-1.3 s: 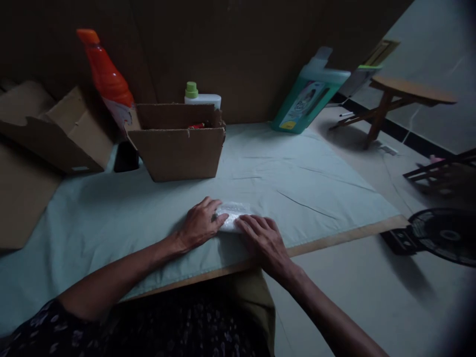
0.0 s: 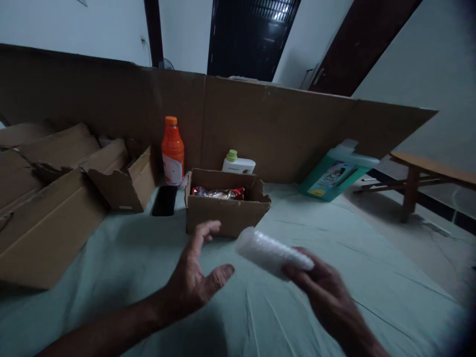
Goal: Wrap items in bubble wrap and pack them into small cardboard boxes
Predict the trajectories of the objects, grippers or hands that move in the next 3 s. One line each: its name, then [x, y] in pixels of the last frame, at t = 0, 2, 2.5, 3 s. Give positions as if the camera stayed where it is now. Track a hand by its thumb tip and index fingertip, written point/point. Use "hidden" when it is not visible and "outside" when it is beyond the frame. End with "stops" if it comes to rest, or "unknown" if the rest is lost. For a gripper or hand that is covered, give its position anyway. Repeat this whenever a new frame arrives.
small cardboard box with a shiny snack packet: [225, 205] [206, 233] [83, 243] [76, 229]
rolled piece of bubble wrap: [272, 254] [230, 230] hidden hidden
left hand: [229, 260]/[220, 223] [174, 299]/[159, 262] [82, 331]/[48, 316] [94, 307]/[67, 290]
right hand: [285, 262]/[280, 263] [235, 246]/[236, 238] [135, 230]/[140, 207] [120, 255]/[120, 230]

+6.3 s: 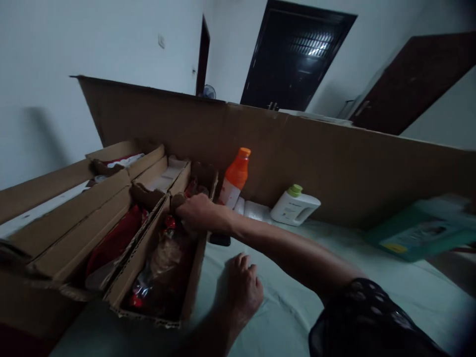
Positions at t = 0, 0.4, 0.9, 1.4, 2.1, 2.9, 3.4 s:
right hand: [188, 215]/[184, 214] [277, 194]/[275, 189] [221, 183]/[216, 183] [187, 201]/[190, 199] [196, 202]/[193, 202] [204, 176]/[201, 177] [163, 171]/[166, 167]

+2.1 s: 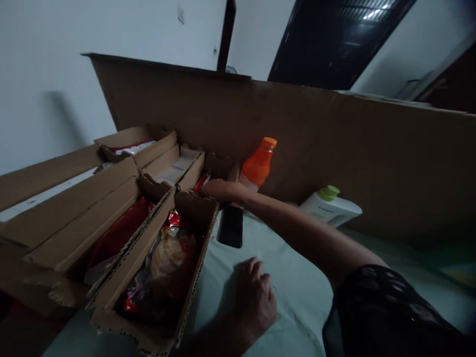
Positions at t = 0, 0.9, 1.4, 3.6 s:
rolled piece of bubble wrap: [100, 272] [100, 272] [100, 272] [143, 196]
right hand: [208, 199]/[205, 199] [219, 172]/[216, 172] [176, 163]/[179, 159] [183, 191]/[180, 196]

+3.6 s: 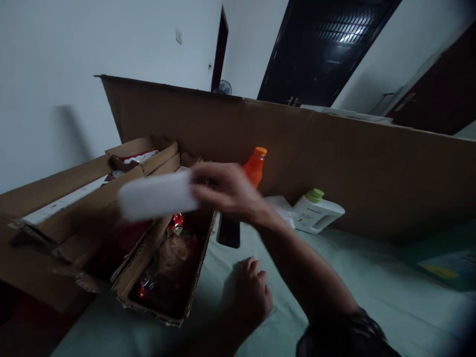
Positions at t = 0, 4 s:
right hand: [190, 191]/[187, 196] [220, 154]/[223, 149]

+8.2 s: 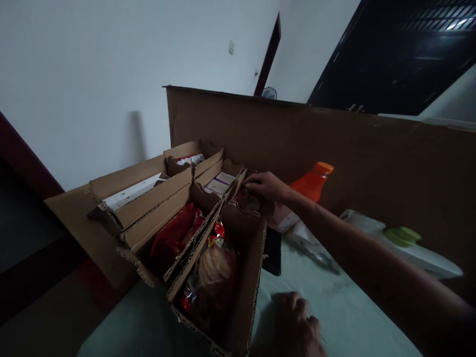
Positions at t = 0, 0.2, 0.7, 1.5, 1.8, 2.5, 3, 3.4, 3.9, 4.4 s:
small cardboard box with a shiny snack packet: [219, 278] [219, 278] [219, 278] [219, 278] [219, 278] outside outside outside outside outside
left hand: [327, 353]/[327, 334] [326, 349]/[320, 335] [308, 345]/[319, 337] outside outside outside outside outside/[327, 333] outside/[333, 315] [327, 354]/[316, 304]
right hand: [247, 186]/[242, 188] [277, 187]/[270, 187] [338, 253]/[333, 234] outside/[336, 344] [276, 293]/[257, 252] unknown

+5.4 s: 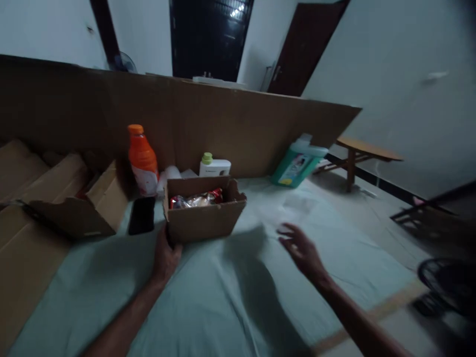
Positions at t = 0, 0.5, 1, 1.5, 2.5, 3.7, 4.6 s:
long bubble wrap sheet: [292, 208] [274, 248] [269, 249] [262, 282] [259, 312] [233, 296] [335, 303]
left hand: [181, 239]/[171, 221] [199, 286]/[200, 266] [251, 245]/[242, 227] [253, 348]/[233, 317] outside/[229, 319] [212, 339]/[195, 310] [279, 281]/[274, 279]
right hand: [283, 235]/[281, 230] [305, 261]/[300, 254] [306, 263]/[303, 260] [279, 239]/[277, 226] [291, 314]/[283, 306] [265, 245]/[267, 245] [408, 288]/[392, 268]

